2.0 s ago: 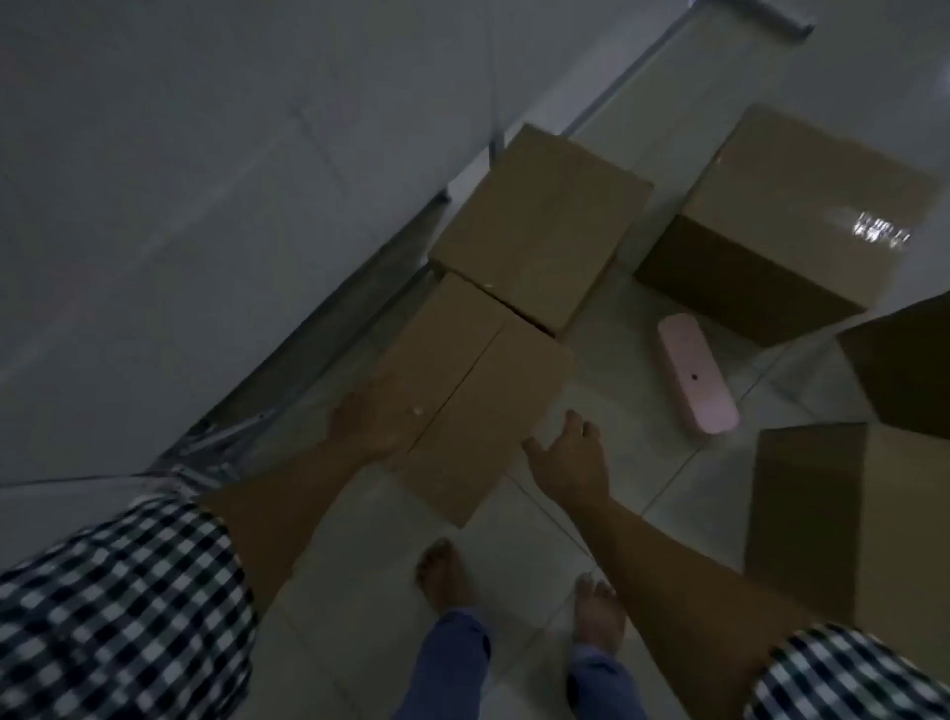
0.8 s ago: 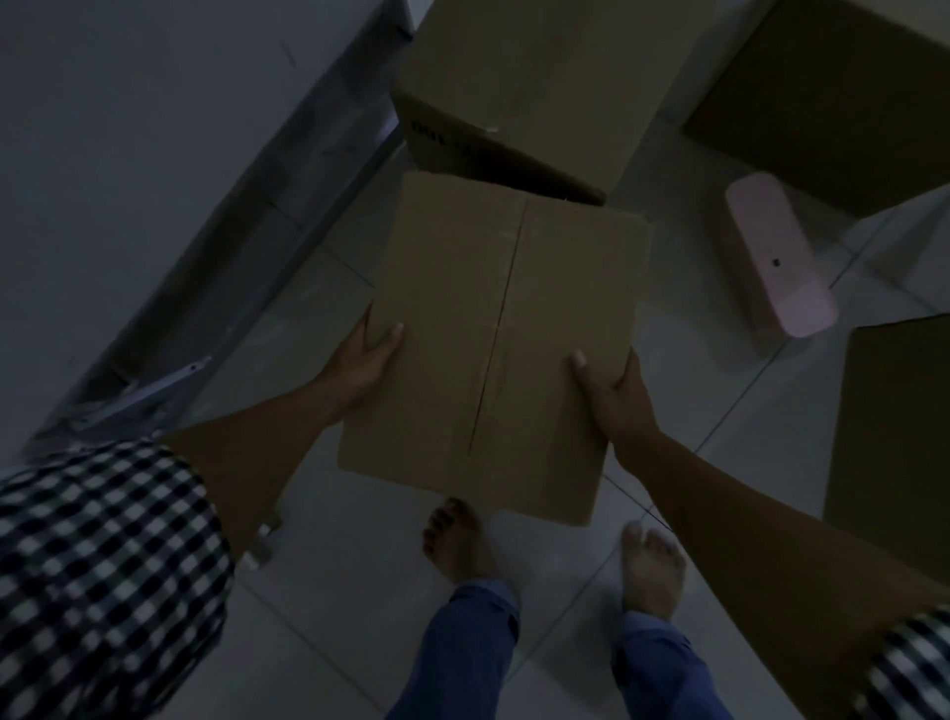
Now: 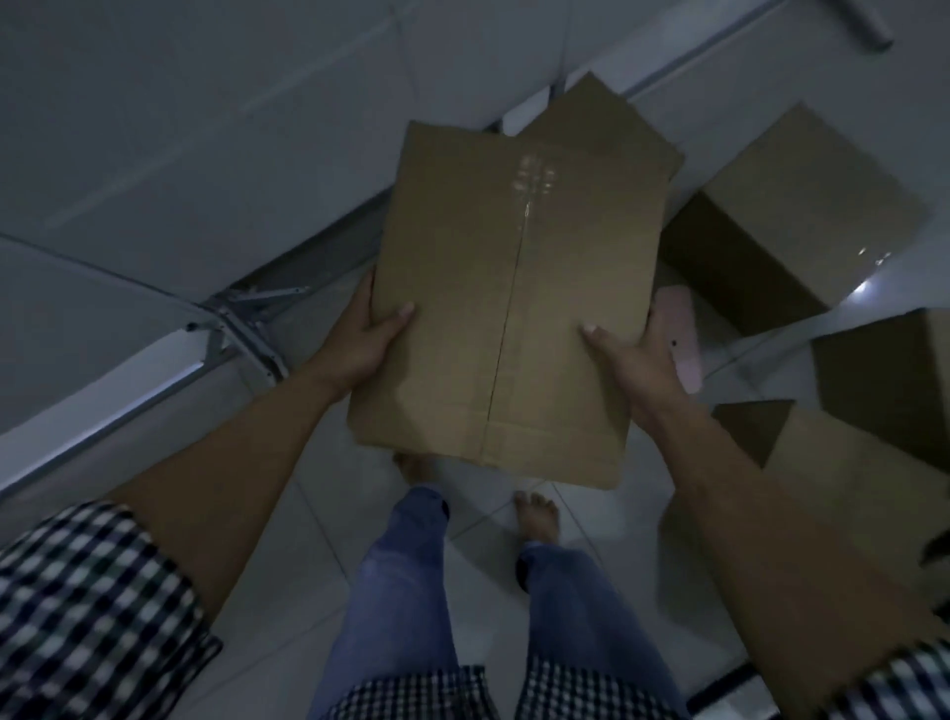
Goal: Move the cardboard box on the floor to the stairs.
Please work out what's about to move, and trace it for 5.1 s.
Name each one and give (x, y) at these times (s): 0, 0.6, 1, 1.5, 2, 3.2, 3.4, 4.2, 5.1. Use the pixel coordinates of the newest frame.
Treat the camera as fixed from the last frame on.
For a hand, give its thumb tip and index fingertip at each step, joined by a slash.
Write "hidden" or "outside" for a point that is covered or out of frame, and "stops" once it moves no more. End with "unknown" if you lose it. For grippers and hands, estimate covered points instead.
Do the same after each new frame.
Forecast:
brown cardboard box with thin seam: (509, 303) (383, 396) outside outside outside outside outside outside outside
left hand: (413, 296)/(395, 263) (244, 500)/(153, 429) outside outside outside outside outside outside outside
right hand: (583, 322)/(634, 299) (505, 375)/(557, 280) (67, 717)/(150, 505) outside outside outside outside outside outside

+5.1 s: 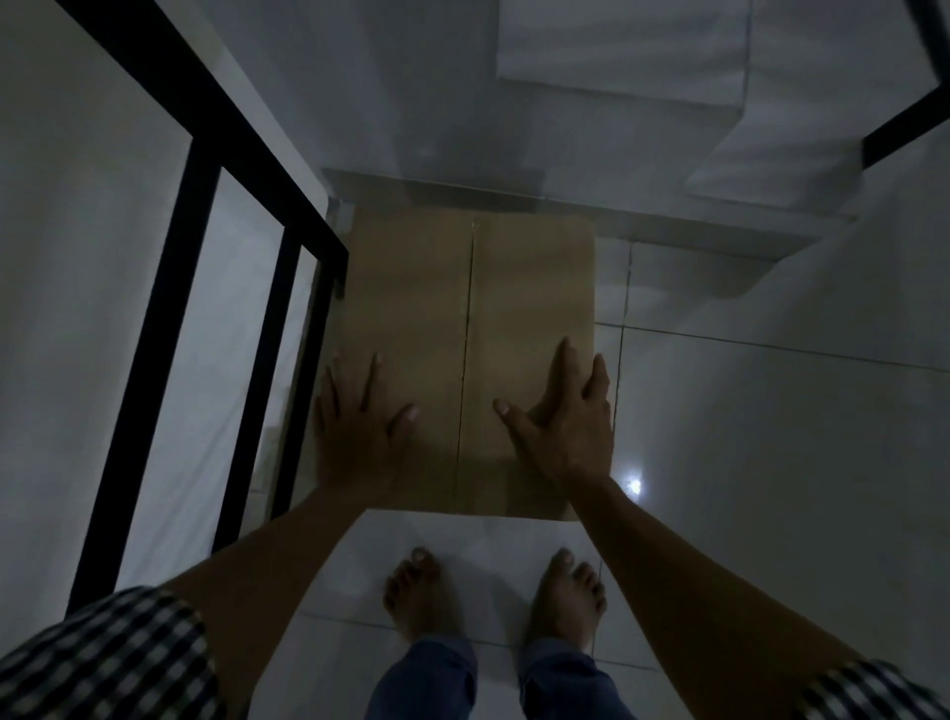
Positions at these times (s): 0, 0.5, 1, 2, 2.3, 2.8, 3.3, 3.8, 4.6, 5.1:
brown cardboard box with thin seam: (466, 361) (452, 271) (451, 257) (542, 317) (542, 317) hidden hidden hidden hidden hidden
left hand: (413, 405)/(376, 357) (402, 313)/(368, 267) (404, 302)/(369, 257) unknown
right hand: (495, 404)/(572, 339) (481, 309)/(558, 252) (485, 304)/(562, 245) unknown

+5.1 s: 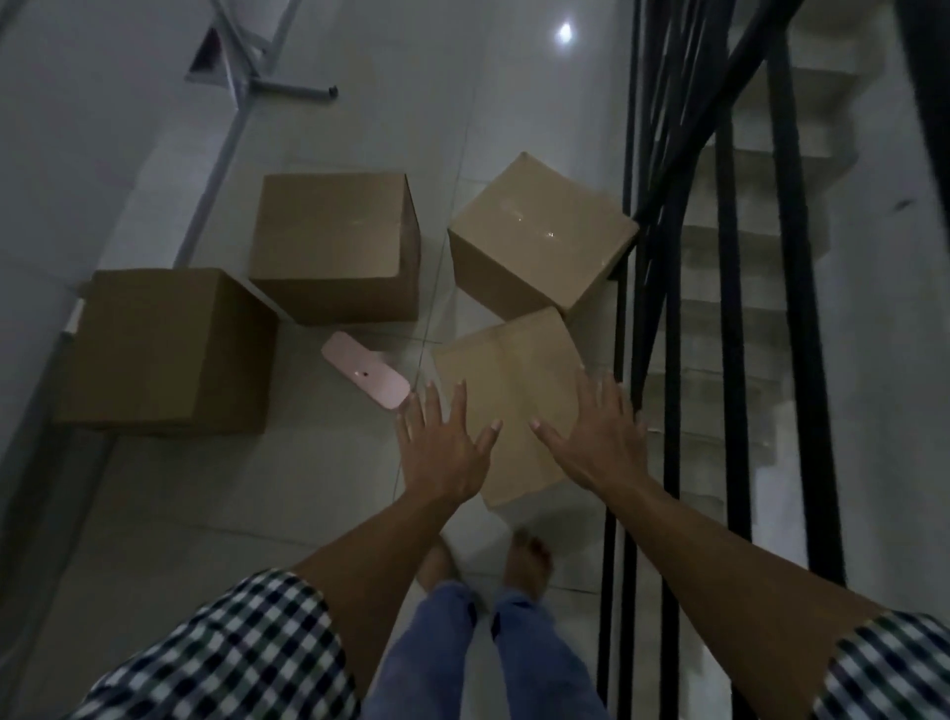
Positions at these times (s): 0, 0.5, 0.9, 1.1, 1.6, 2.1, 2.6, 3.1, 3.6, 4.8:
brown cardboard box with wide tape strip: (512, 404) (512, 404) (517, 411) (508, 411) (508, 414) (459, 386) (300, 374) (16, 558) outside hidden
left hand: (495, 416)/(456, 376) (485, 419)/(453, 397) (485, 426)/(442, 408) (472, 418)/(432, 395) (458, 419)/(442, 412) (383, 410)/(349, 389) (153, 457)/(91, 421) outside unknown
right hand: (534, 415)/(588, 364) (543, 402)/(573, 366) (543, 408)/(577, 372) (536, 415)/(571, 379) (541, 417)/(568, 397) (512, 397)/(543, 357) (357, 396)/(409, 287) (45, 584)/(95, 385) outside unknown

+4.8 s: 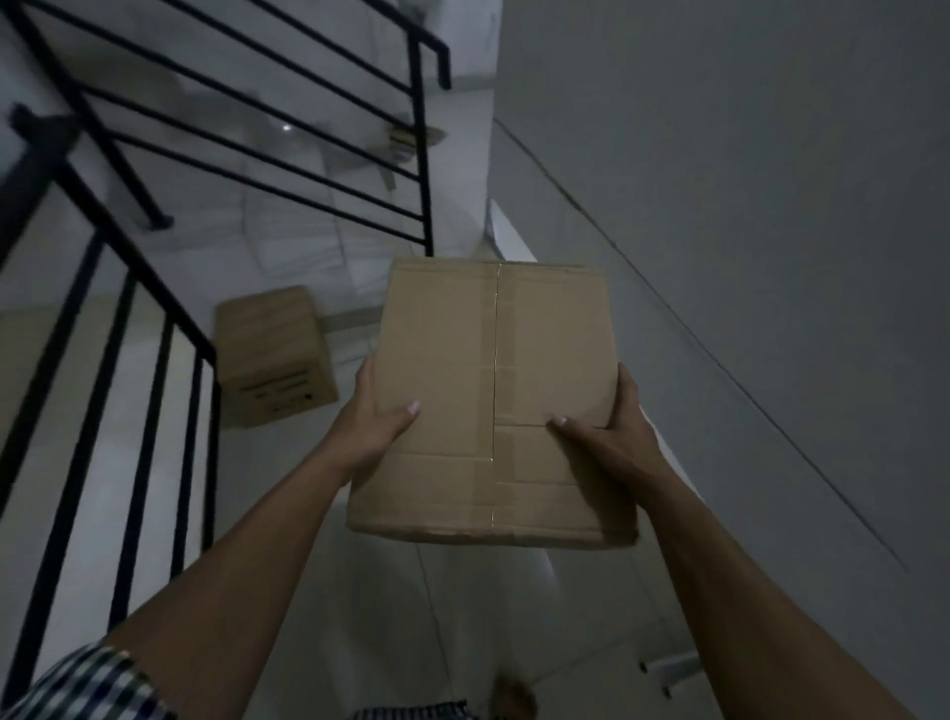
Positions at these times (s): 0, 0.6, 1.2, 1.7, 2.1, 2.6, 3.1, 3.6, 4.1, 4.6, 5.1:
brown cardboard box with wide tape strip: (494, 401) (409, 307) (379, 263) (374, 317) (371, 332) (369, 328) (368, 328) (369, 324) (368, 325) (350, 309) (343, 304)
left hand: (421, 400)/(380, 349) (358, 325)/(313, 302) (348, 287)/(316, 280) (351, 341)/(325, 336) (350, 359)/(324, 352) (372, 369)/(358, 362) (359, 368)/(329, 372) (360, 367)/(334, 365) (380, 390)/(365, 360) (359, 371)/(346, 342) (346, 359)/(336, 333)
right hand: (554, 413)/(617, 358) (454, 312)/(488, 270) (413, 274)/(435, 250) (401, 325)/(419, 307) (397, 342)/(415, 323) (393, 352)/(411, 331) (396, 345)/(418, 331) (398, 342)/(419, 329) (410, 379)/(403, 347) (386, 356)/(379, 324) (377, 350)/(371, 317)

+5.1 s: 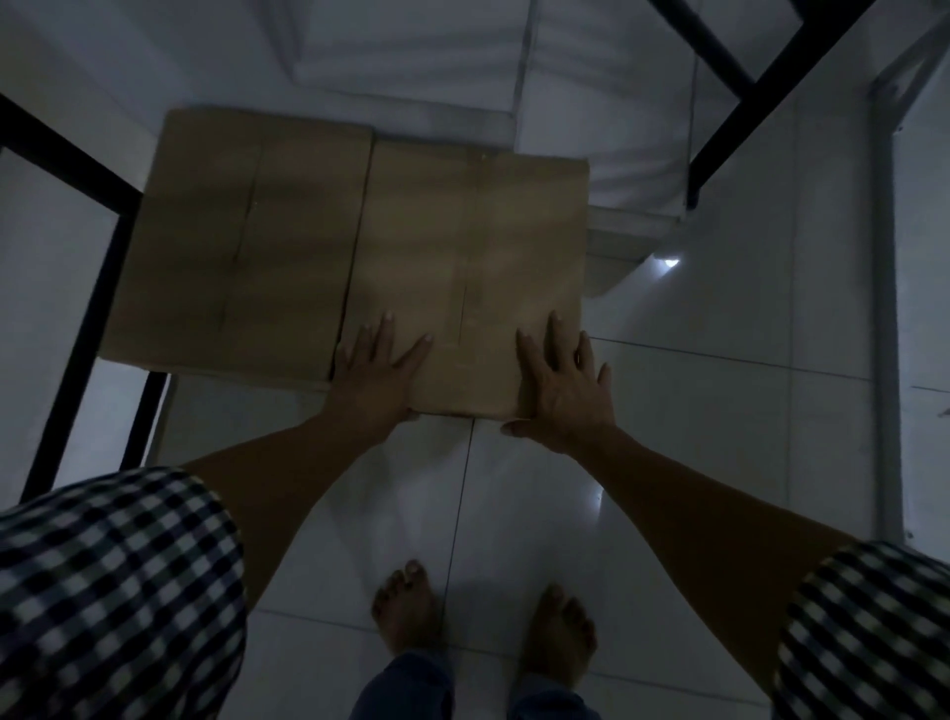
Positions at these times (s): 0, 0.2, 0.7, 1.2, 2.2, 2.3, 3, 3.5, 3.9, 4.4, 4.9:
brown cardboard box with wide tape strip: (466, 279) (485, 279) stops
left hand: (420, 413)/(424, 330) (447, 398)/(432, 323) outside/(796, 488) unknown
right hand: (502, 432)/(526, 327) (498, 406)/(558, 309) outside unknown

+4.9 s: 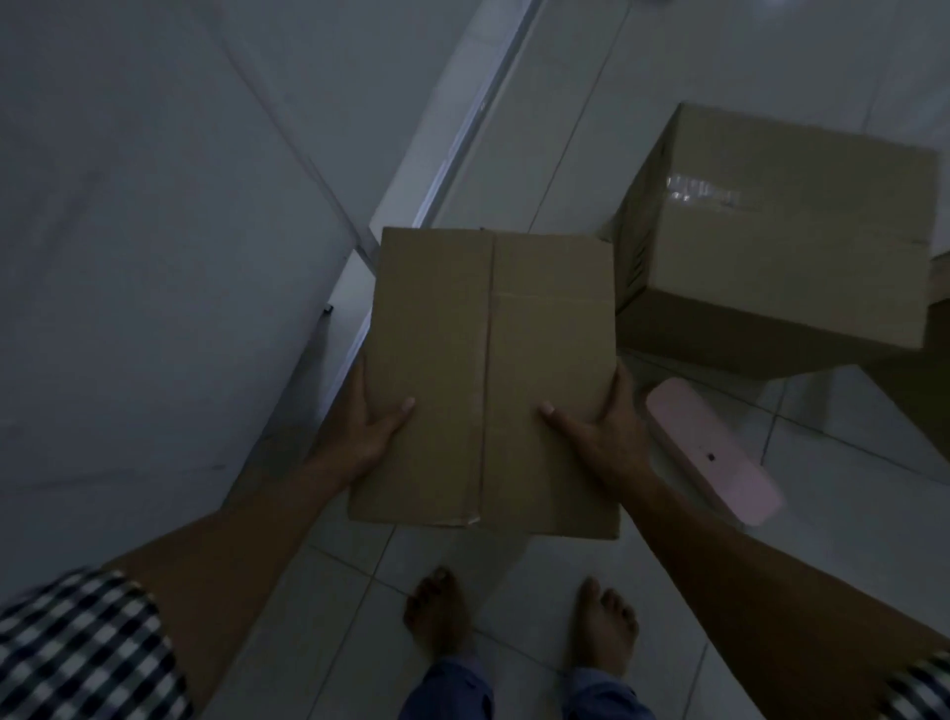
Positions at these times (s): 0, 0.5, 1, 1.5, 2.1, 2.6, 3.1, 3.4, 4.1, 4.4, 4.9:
darker brown cardboard box with clear tape: (487, 380) (511, 406) (452, 699) outside hidden hidden hidden hidden hidden hidden hidden
left hand: (416, 392)/(367, 353) (408, 591)/(264, 462) unknown
right hand: (541, 403)/(611, 353) (749, 531)/(869, 315) unknown

